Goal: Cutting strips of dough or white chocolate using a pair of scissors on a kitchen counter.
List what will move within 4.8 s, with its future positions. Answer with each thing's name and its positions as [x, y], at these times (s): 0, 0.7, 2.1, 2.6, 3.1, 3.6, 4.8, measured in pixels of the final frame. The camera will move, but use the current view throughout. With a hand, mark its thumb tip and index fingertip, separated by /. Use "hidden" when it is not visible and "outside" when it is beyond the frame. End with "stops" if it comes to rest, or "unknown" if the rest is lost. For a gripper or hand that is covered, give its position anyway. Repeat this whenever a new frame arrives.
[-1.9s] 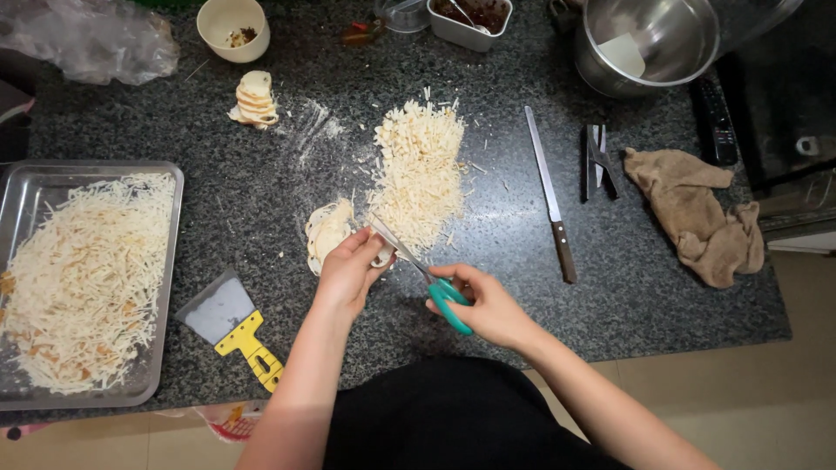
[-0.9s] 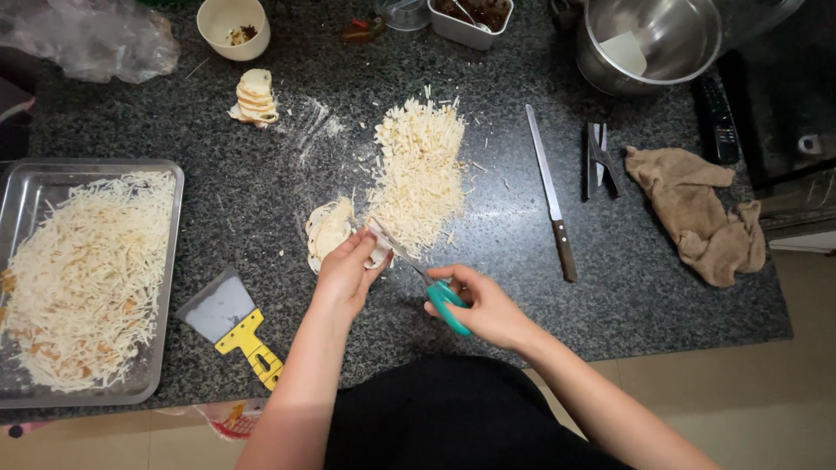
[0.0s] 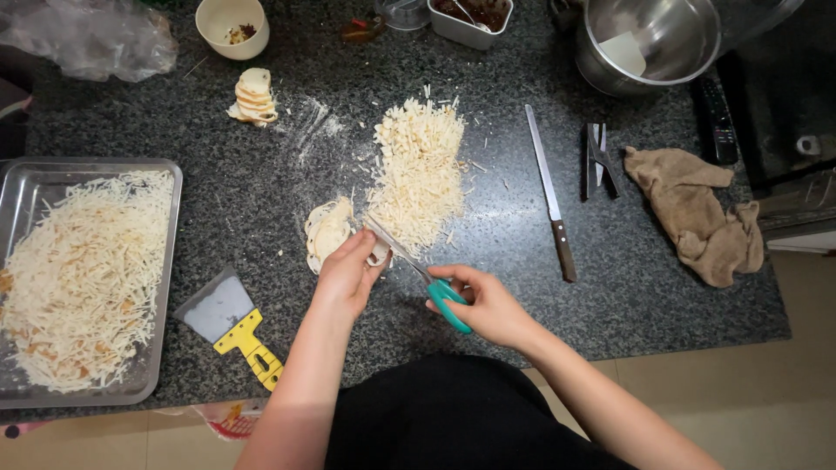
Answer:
left hand: [366, 233]/[369, 226] [376, 237]/[374, 229] [374, 232]/[371, 227] [366, 234]/[358, 222] [373, 237]/[367, 224] [384, 242]/[377, 229] [380, 242]/[376, 232]

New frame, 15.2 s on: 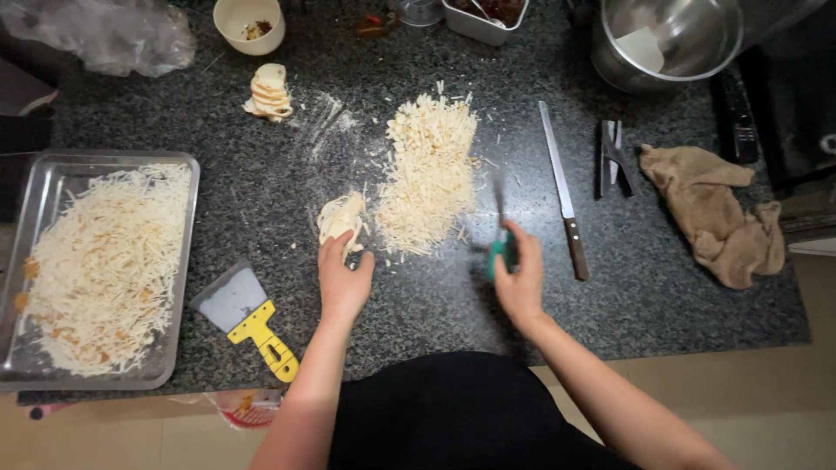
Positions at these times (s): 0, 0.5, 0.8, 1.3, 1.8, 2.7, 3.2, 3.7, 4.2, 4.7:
teal-handled scissors: [500, 235] [508, 239] [501, 237] [449, 256] [443, 271] stops
pale dough slice: [341, 222] [345, 232] [354, 233] [377, 230] [383, 233] [390, 221] [395, 223] [398, 230] stops
left hand: [371, 257]/[351, 235] [353, 254]/[333, 240] [358, 257]/[344, 243] [377, 234]/[369, 230] [383, 226]/[382, 233] [399, 233]/[385, 223] [396, 231]/[384, 227] stops
right hand: [496, 254]/[505, 219] [509, 259]/[522, 228] [505, 265]/[508, 236] [450, 287]/[454, 250] [442, 308]/[443, 263] [440, 300]/[443, 261] [439, 302]/[442, 265] stops

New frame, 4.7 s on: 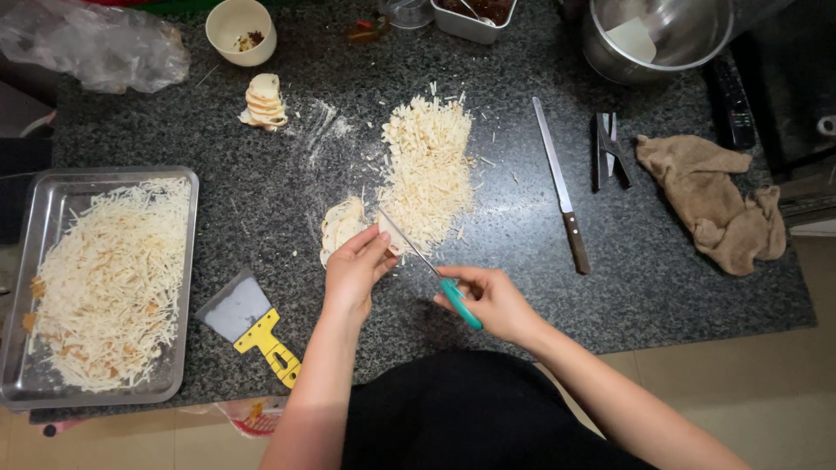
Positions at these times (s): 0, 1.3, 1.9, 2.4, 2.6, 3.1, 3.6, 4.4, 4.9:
teal-handled scissors: [438, 274] [435, 276] [437, 277] [432, 279] [433, 279] [432, 277] [428, 277] [430, 276] [455, 253]
pale dough slice: [392, 235] [388, 236] [387, 236] [377, 234] [380, 233] [380, 233] [374, 231] [372, 232] hidden
left hand: [385, 236]/[374, 229] [384, 240]/[374, 229] [382, 238]/[373, 231] [374, 234]/[362, 225] [375, 234]/[366, 224] [374, 233]/[365, 226] [372, 235]/[365, 226] [374, 236]/[362, 227] [370, 248]/[362, 240]
right hand: [437, 305]/[437, 272] [435, 306]/[435, 273] [436, 310]/[435, 275] [431, 312]/[432, 277] [433, 310]/[432, 276] [433, 309]/[430, 272] [428, 314]/[430, 275] [441, 307]/[430, 270] [447, 279]/[456, 252]

